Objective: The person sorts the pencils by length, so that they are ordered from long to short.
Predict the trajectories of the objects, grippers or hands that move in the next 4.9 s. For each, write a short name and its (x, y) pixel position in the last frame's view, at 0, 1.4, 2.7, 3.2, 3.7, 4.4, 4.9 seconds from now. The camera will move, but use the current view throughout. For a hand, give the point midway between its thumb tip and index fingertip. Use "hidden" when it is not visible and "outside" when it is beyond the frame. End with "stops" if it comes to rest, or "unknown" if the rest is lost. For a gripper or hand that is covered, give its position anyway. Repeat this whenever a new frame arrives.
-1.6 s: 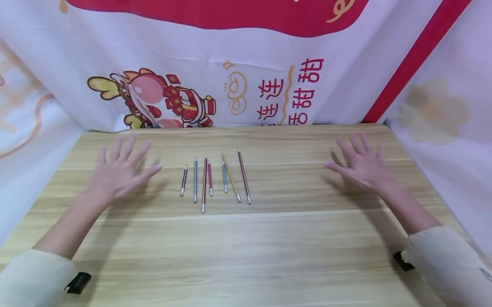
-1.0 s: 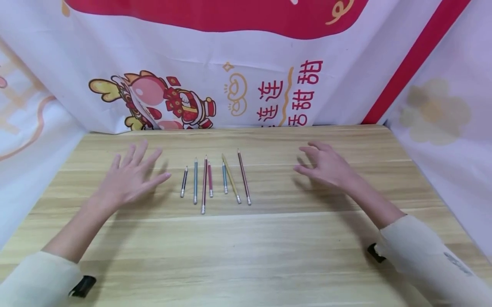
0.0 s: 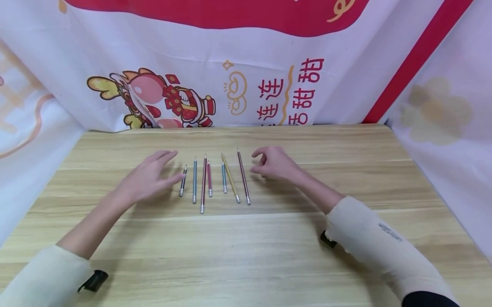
long dark red pencil: (244, 177) (246, 177) (256, 176) (263, 174) (268, 173) stops
left hand: (177, 162) (197, 168) (202, 168) stops
right hand: (248, 164) (238, 168) (248, 165) (255, 163) (260, 162) stops

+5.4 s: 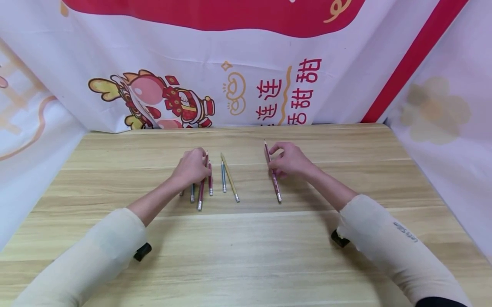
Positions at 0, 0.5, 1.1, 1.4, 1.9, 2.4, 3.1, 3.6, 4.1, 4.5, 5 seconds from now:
long dark red pencil: (272, 172) (280, 172) (289, 173) (292, 172) (298, 171) (303, 171) (310, 170) (322, 170) (335, 170) (342, 169) (349, 170)
long red striped pencil: (203, 181) (205, 179) (208, 180) (209, 178) (213, 177) (218, 177) (225, 177) (234, 176) (240, 175) (241, 176) (244, 177)
left hand: (204, 165) (207, 161) (210, 161) (212, 161) (216, 161) (220, 161) (227, 160) (235, 160) (240, 160) (242, 159) (244, 160)
right hand: (265, 161) (273, 161) (283, 161) (286, 161) (290, 160) (295, 159) (302, 158) (312, 159) (325, 159) (333, 159) (338, 161)

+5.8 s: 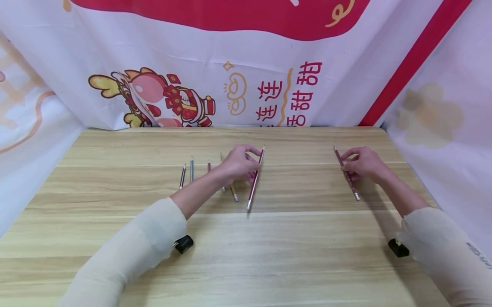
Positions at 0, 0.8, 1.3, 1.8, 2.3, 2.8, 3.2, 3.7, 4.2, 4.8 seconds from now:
long red striped pencil: (256, 178) (277, 179) (293, 179) (304, 183) (317, 185) (326, 183) (330, 180) (333, 177) stops
left hand: (258, 162) (276, 163) (290, 164) (301, 168) (312, 171) (322, 169) (322, 166) (325, 166) stops

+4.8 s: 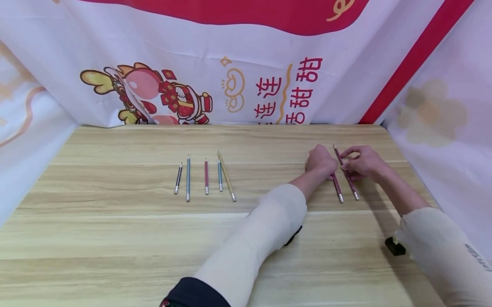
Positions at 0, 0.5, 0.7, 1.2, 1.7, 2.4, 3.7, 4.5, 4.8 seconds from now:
left hand: (326, 163) (324, 163) (323, 162) (322, 159) (320, 161) (312, 159) (271, 158) (246, 159) (236, 159)
right hand: (336, 162) (336, 162) (336, 162) (336, 162) (336, 162) (336, 162) (339, 159) (322, 157) (311, 159)

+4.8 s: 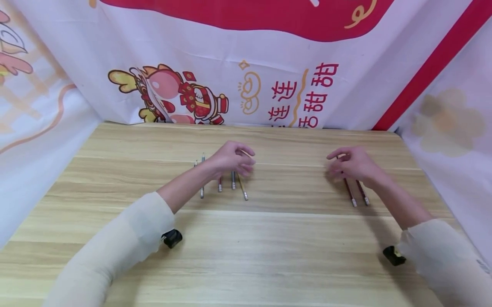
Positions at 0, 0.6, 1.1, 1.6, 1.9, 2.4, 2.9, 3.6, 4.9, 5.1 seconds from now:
yellow pencil: (241, 184) (241, 184) (241, 184) (241, 184) (241, 184) (241, 184) (241, 184) (244, 176) (259, 175) (262, 176)
left hand: (250, 159) (237, 159) (227, 159) (217, 157) (212, 158) (210, 156) (208, 157) (201, 158) stops
right hand: (324, 162) (301, 167) (277, 169) (264, 168) (257, 168) (246, 167) (238, 169) (234, 169) (243, 166) (247, 166)

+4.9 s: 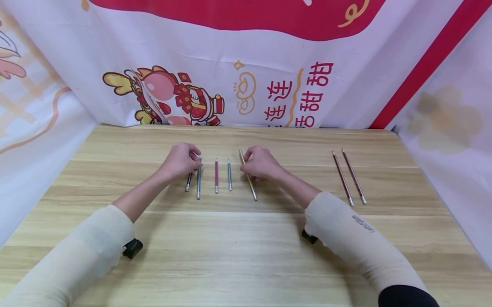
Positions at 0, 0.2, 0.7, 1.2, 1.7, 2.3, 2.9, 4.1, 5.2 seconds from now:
yellow pencil: (248, 175) (251, 175) (260, 174) (267, 172) (274, 174) (276, 174) (279, 174) (294, 174) (310, 174)
longer blue pencil: (199, 178) (199, 178) (200, 178) (202, 177) (203, 177) (203, 177) (205, 176) (213, 170) (235, 170)
left hand: (198, 160) (198, 161) (200, 163) (201, 162) (201, 160) (200, 159) (204, 164) (213, 155) (233, 156)
right hand: (239, 167) (243, 166) (252, 165) (260, 165) (266, 165) (269, 165) (271, 164) (287, 163) (304, 164)

